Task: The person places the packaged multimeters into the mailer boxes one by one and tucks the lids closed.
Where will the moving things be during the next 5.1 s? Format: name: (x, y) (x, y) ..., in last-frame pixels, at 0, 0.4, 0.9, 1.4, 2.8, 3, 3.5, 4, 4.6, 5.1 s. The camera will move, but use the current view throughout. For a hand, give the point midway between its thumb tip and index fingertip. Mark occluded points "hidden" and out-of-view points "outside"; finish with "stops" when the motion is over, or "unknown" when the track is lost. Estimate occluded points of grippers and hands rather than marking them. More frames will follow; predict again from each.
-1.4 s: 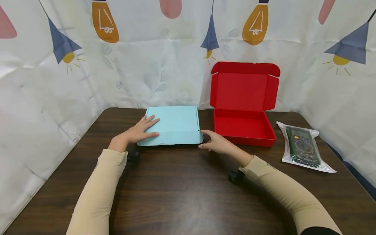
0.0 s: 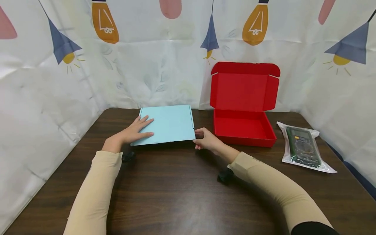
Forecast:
right hand: (188, 137) (187, 137) (187, 137) (187, 137) (186, 130) stops

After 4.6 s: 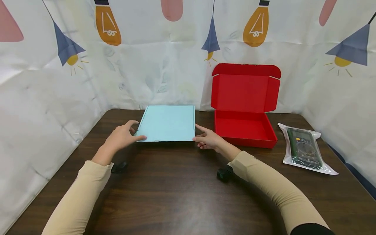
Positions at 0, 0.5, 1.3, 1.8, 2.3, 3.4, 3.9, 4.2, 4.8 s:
left hand: (135, 130) (134, 136) (131, 135) (135, 132) (135, 131) (144, 129) (148, 128) stops
right hand: (188, 132) (188, 132) (188, 132) (187, 132) (186, 133) (180, 131) (177, 130) stops

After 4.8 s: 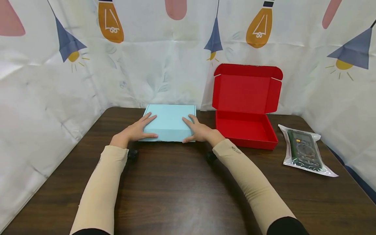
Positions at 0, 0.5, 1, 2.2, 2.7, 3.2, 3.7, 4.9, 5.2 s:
left hand: (150, 126) (150, 126) (150, 127) (150, 125) (149, 126) (149, 126) (150, 126) (156, 114) (162, 112)
right hand: (176, 129) (177, 129) (177, 130) (177, 128) (177, 128) (178, 127) (178, 127) (191, 126) (200, 123)

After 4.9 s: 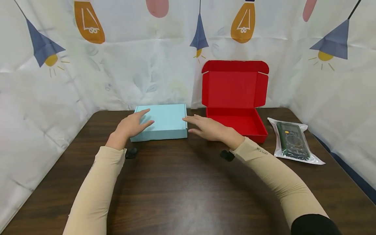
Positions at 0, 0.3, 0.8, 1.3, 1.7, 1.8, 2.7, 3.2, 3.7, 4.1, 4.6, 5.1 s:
multimeter in plastic bag: (293, 140) (293, 140) (293, 140) (293, 140) (293, 140) (293, 140) (290, 142) (289, 141) (289, 141) (293, 141) (298, 138) (299, 132)
left hand: (145, 116) (150, 113) (165, 110) (182, 111) (190, 113) (193, 114) (201, 119) (204, 122) stops
right hand: (180, 126) (190, 123) (213, 115) (240, 108) (257, 106) (261, 108) (281, 126) (278, 128) (278, 128) (281, 129) (286, 124) (285, 117)

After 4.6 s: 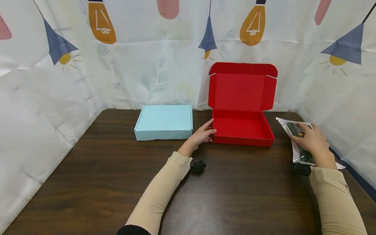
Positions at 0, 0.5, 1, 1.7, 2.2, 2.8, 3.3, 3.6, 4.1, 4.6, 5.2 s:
multimeter in plastic bag: (305, 144) (307, 137) (303, 131) (275, 126) (262, 119) (253, 117) (249, 116) (247, 117) (246, 118) (242, 121) (240, 123)
right hand: (293, 129) (294, 121) (286, 115) (260, 115) (248, 112) (238, 117) (234, 119) (233, 122) (232, 121) (228, 126) (227, 126)

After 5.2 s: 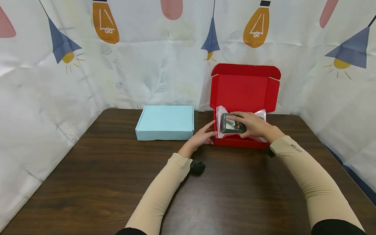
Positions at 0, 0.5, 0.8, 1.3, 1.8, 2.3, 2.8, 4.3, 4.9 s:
left hand: (211, 126) (211, 126) (212, 126) (211, 126) (211, 126) (211, 127) (211, 126) (205, 108) (205, 105)
right hand: (229, 128) (229, 130) (229, 131) (229, 131) (229, 133) (229, 133) (230, 132) (272, 108) (272, 106)

